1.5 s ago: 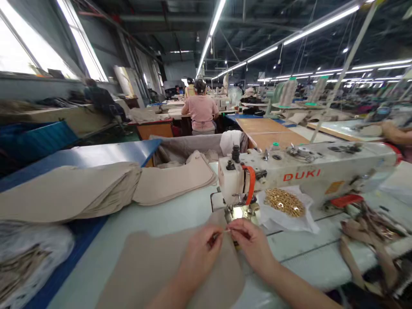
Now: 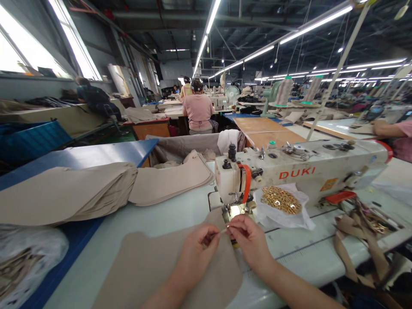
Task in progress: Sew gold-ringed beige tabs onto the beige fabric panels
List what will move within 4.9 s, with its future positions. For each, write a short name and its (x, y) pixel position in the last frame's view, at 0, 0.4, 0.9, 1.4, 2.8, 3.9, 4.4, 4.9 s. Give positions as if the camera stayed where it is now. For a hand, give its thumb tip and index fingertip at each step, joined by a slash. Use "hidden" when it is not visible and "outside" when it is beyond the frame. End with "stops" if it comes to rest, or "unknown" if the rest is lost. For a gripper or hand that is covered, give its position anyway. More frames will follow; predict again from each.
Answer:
small beige fabric tab: (223, 231) (221, 230) (223, 231) (221, 230) (219, 241) (223, 236) (223, 234) (223, 231)
small gold ring: (228, 227) (225, 227) (226, 228) (224, 228) (221, 240) (226, 235) (226, 233) (227, 229)
left hand: (219, 235)/(221, 240) (219, 234)/(222, 239) (225, 236)/(226, 241) (222, 234)/(222, 239) (220, 244)/(217, 243) (221, 237)/(215, 236) (222, 236)/(216, 237) (216, 241)/(219, 224)
right hand: (230, 228)/(230, 225) (229, 231)/(226, 229) (229, 230)/(228, 231) (227, 235)/(225, 236) (225, 246)/(226, 246) (228, 237)/(226, 235) (230, 237)/(227, 243) (228, 231)/(229, 232)

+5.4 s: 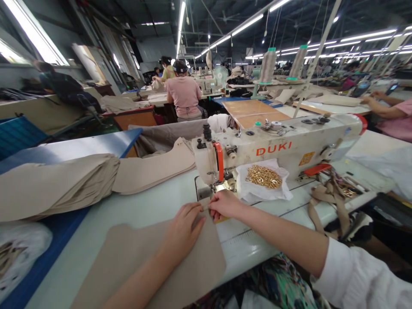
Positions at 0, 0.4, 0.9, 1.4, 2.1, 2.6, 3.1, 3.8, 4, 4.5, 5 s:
beige fabric panel: (154, 257) (158, 257) (158, 252) (159, 250) (158, 248) (159, 248) (159, 247) (174, 225) (174, 223) (171, 226) (171, 232)
small beige fabric tab: (205, 209) (207, 206) (208, 206) (209, 209) (209, 209) (209, 207) (210, 206) (215, 193) stops
left hand: (203, 218)/(205, 211) (206, 210)/(209, 218) (206, 210)/(209, 215) (207, 210)/(210, 214) (208, 209)/(211, 213) (207, 210)/(211, 213) (209, 208)/(212, 211) (214, 193)/(218, 196) (214, 192)/(218, 194) (213, 192)/(217, 194) (213, 199)/(217, 195)
right hand: (211, 210)/(211, 214) (210, 209)/(210, 213) (224, 233)/(218, 230) (212, 228)/(213, 228) (213, 228)/(213, 228) (212, 222)/(211, 220) (213, 222)/(213, 220) (219, 205)/(218, 205) (219, 204)/(218, 204) (219, 205)/(217, 204) (220, 209)/(218, 206)

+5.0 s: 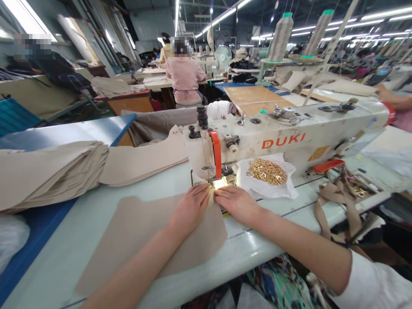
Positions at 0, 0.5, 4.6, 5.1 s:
beige fabric panel: (161, 232) (159, 228) (138, 162) (138, 162)
beige fabric panel: hidden hidden (102, 260) (143, 262)
right hand: (217, 206)/(215, 202) (216, 204)/(217, 203) (198, 233)/(185, 229) unknown

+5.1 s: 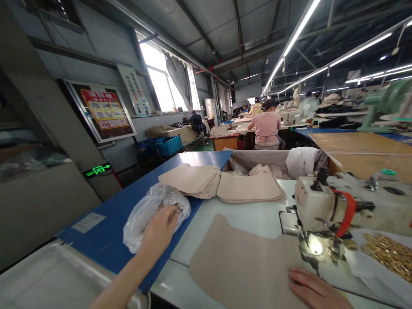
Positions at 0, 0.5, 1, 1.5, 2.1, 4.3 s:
beige fabric panel: (248, 268) (248, 268) (248, 268) (248, 251) (250, 240) (250, 240)
left hand: (179, 218)/(181, 215) (168, 216)/(165, 223) (166, 212)/(165, 212) (245, 236)/(251, 237) (281, 228)/(284, 229) (284, 227)/(281, 226)

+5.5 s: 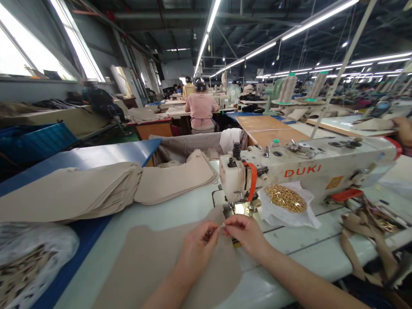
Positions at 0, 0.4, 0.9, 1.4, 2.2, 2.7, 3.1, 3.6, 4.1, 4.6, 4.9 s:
beige fabric panel: (167, 264) (167, 264) (167, 264) (167, 264) (167, 264) (167, 264) (167, 264) (168, 262) (171, 278) (173, 282) (173, 283)
small beige fabric tab: (220, 227) (221, 228) (222, 233) (221, 232) (223, 234) (224, 233) (223, 236) (233, 230) (224, 229) (228, 224) (229, 224)
small gold ring: (224, 225) (224, 225) (224, 231) (225, 232) (225, 234) (226, 232) (226, 234) (237, 229) (228, 227) (230, 223) (231, 222)
left hand: (219, 230)/(220, 236) (222, 230)/(222, 238) (225, 232)/(223, 232) (227, 233)/(224, 231) (224, 239)/(217, 241) (226, 235)/(218, 235) (222, 237)/(218, 237) (216, 231)/(219, 218) (222, 248)/(224, 229) (227, 231)/(229, 239) (227, 230)/(229, 238)
right hand: (223, 228)/(223, 227) (225, 229)/(225, 230) (226, 233)/(228, 233) (226, 230)/(228, 231) (229, 238)/(230, 241) (229, 235)/(229, 238) (227, 236)/(225, 234) (236, 231)/(238, 232) (227, 230)/(229, 234) (229, 231)/(231, 235) (233, 224)/(234, 233)

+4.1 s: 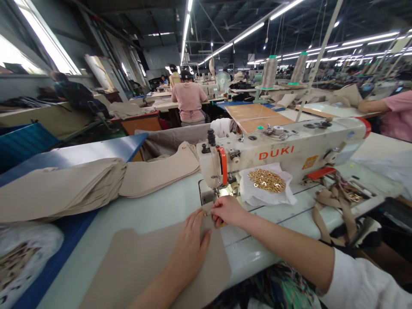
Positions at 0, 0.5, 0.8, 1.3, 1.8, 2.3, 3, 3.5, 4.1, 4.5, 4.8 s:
beige fabric panel: (158, 261) (160, 264) (160, 265) (161, 260) (159, 259) (159, 260) (158, 262) (165, 255) (172, 236) stops
small beige fabric tab: (208, 214) (211, 209) (212, 209) (212, 212) (213, 215) (213, 214) (212, 213) (215, 209) (218, 197) stops
left hand: (206, 231)/(207, 214) (210, 215)/(213, 222) (210, 215)/(212, 221) (211, 214)/(214, 219) (211, 214)/(214, 218) (211, 213)/(213, 217) (211, 215)/(214, 218) (215, 210)/(218, 213) (218, 197)/(221, 199) stops
right hand: (211, 215)/(212, 218) (213, 215)/(214, 218) (217, 209)/(216, 216) (220, 232)/(220, 232) (217, 239)/(218, 239) (217, 239)/(218, 238) (216, 227)/(215, 226) (220, 223)/(220, 222) (223, 207)/(221, 208) stops

